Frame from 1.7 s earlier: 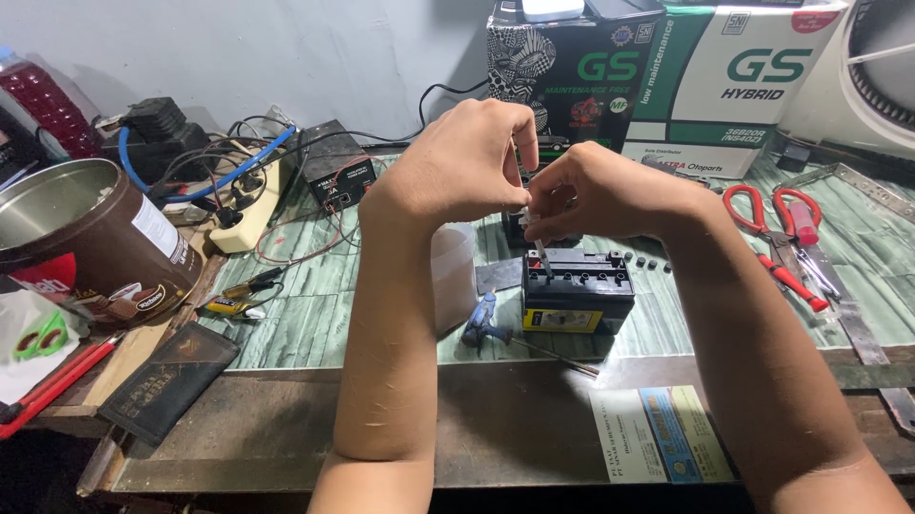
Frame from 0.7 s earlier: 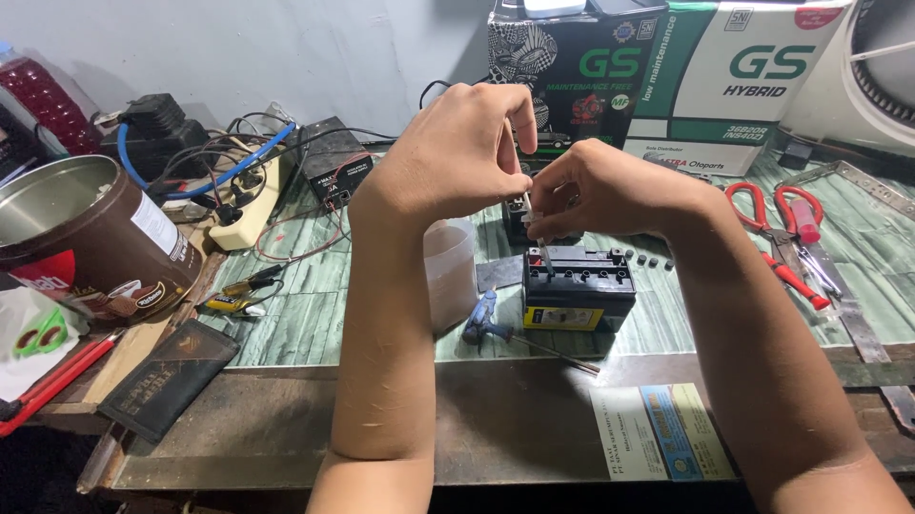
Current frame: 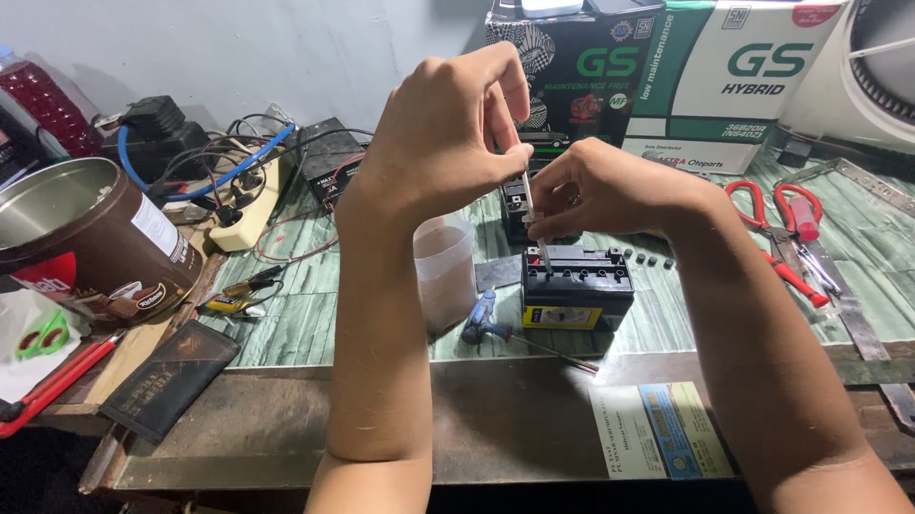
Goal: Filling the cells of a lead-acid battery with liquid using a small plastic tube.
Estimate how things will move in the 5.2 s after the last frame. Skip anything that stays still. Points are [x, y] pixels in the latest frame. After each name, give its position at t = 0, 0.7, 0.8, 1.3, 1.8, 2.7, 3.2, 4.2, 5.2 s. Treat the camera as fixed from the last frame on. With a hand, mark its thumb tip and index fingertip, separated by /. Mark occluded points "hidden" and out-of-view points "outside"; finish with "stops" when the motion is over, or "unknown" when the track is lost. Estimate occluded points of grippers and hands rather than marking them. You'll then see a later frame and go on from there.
small plastic syringe: [533, 218] [535, 192] [532, 191] [530, 192] [534, 111] [494, 160] [534, 180] [515, 209] [513, 227]
left hand: [511, 154]/[515, 125] [540, 117]/[529, 124] [537, 119]/[525, 126] [536, 120]/[521, 126] [523, 133]/[587, 11] [511, 138]/[499, 138] [538, 142]/[531, 140] [509, 179]/[504, 174] [493, 196]/[500, 186]
right hand: [530, 237]/[551, 234] [533, 211]/[552, 209] [529, 213]/[546, 211] [527, 213]/[543, 211] [531, 121]/[538, 132] [485, 156]/[515, 155] [529, 172]/[548, 167] [512, 210]/[528, 205] [509, 230]/[522, 228]

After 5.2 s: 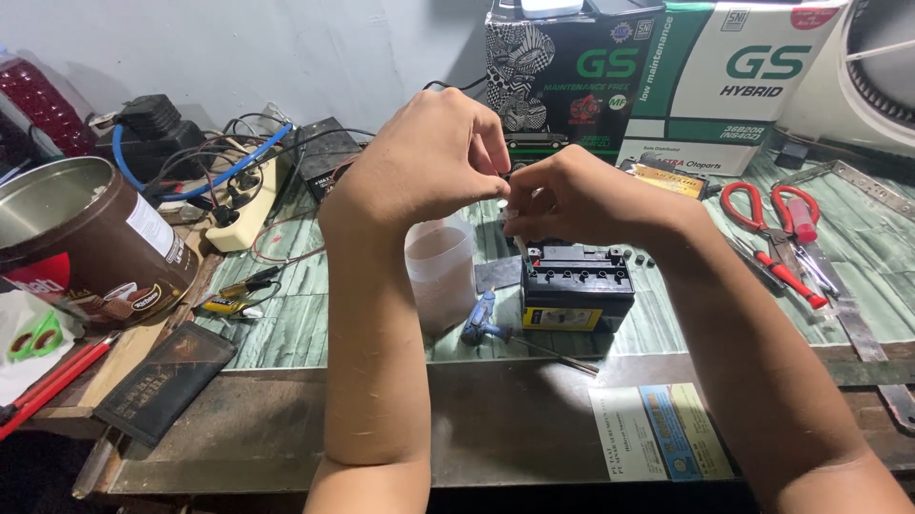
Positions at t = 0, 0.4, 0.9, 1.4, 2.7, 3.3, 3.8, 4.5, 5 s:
left hand: [495, 197]/[501, 187] [514, 216]/[513, 211] [506, 216]/[510, 216] [502, 215]/[511, 216] [507, 210]/[512, 208] [481, 200]/[498, 205] [483, 198]/[496, 197] [481, 183]/[488, 171] [475, 168]/[479, 145]

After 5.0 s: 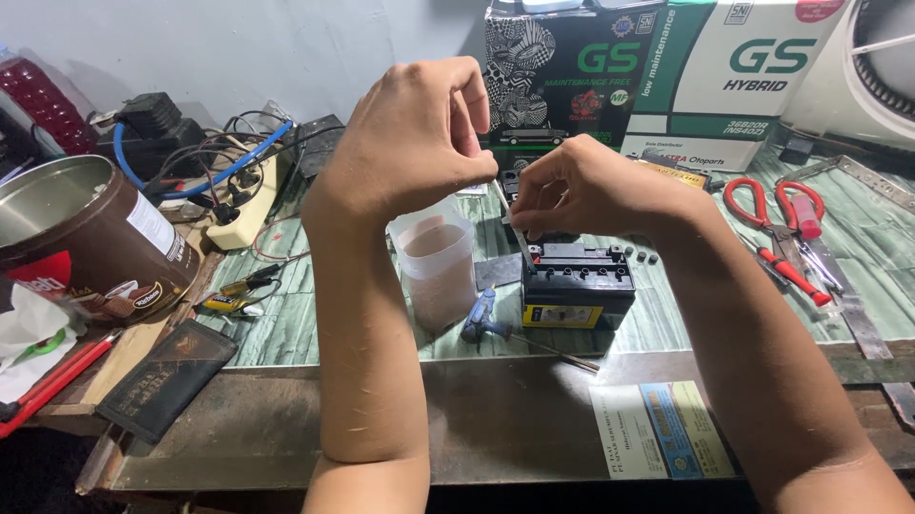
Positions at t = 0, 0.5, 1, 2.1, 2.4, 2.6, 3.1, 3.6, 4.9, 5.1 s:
small plastic syringe: [509, 217] [523, 185] [530, 102] [485, 163] [514, 133] [590, 94] [637, 180] [581, 201] [608, 190] [599, 223]
left hand: [473, 164]/[477, 141] [528, 106]/[517, 108] [565, 102]/[571, 25] [474, 120]/[475, 136] [475, 114]/[492, 102] [474, 107]/[491, 93] [486, 106]/[499, 100] [489, 106]/[505, 103] [607, 179]/[597, 160] [583, 236]/[585, 202]
right hand: [513, 225]/[524, 230] [523, 201]/[534, 196] [501, 134]/[515, 135] [484, 158]/[501, 159] [524, 114]/[532, 120] [610, 57]/[612, 67] [648, 175]/[660, 165] [596, 197]/[612, 193] [617, 219]/[644, 210] [606, 223]/[620, 221]

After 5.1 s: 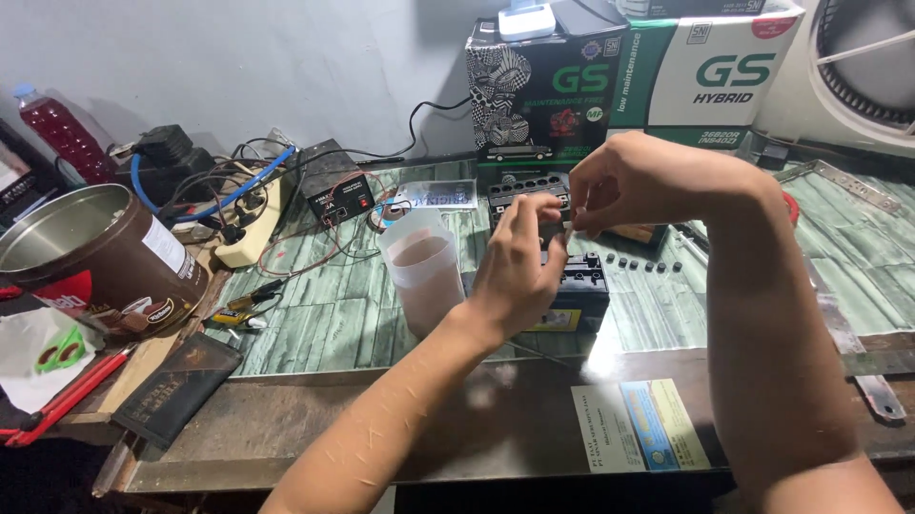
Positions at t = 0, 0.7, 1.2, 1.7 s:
left hand: [557, 241]/[557, 209] [556, 254]/[557, 256] stops
right hand: [577, 228]/[590, 226] [577, 219]/[589, 219] [582, 219]/[585, 224] [590, 214]/[596, 209]

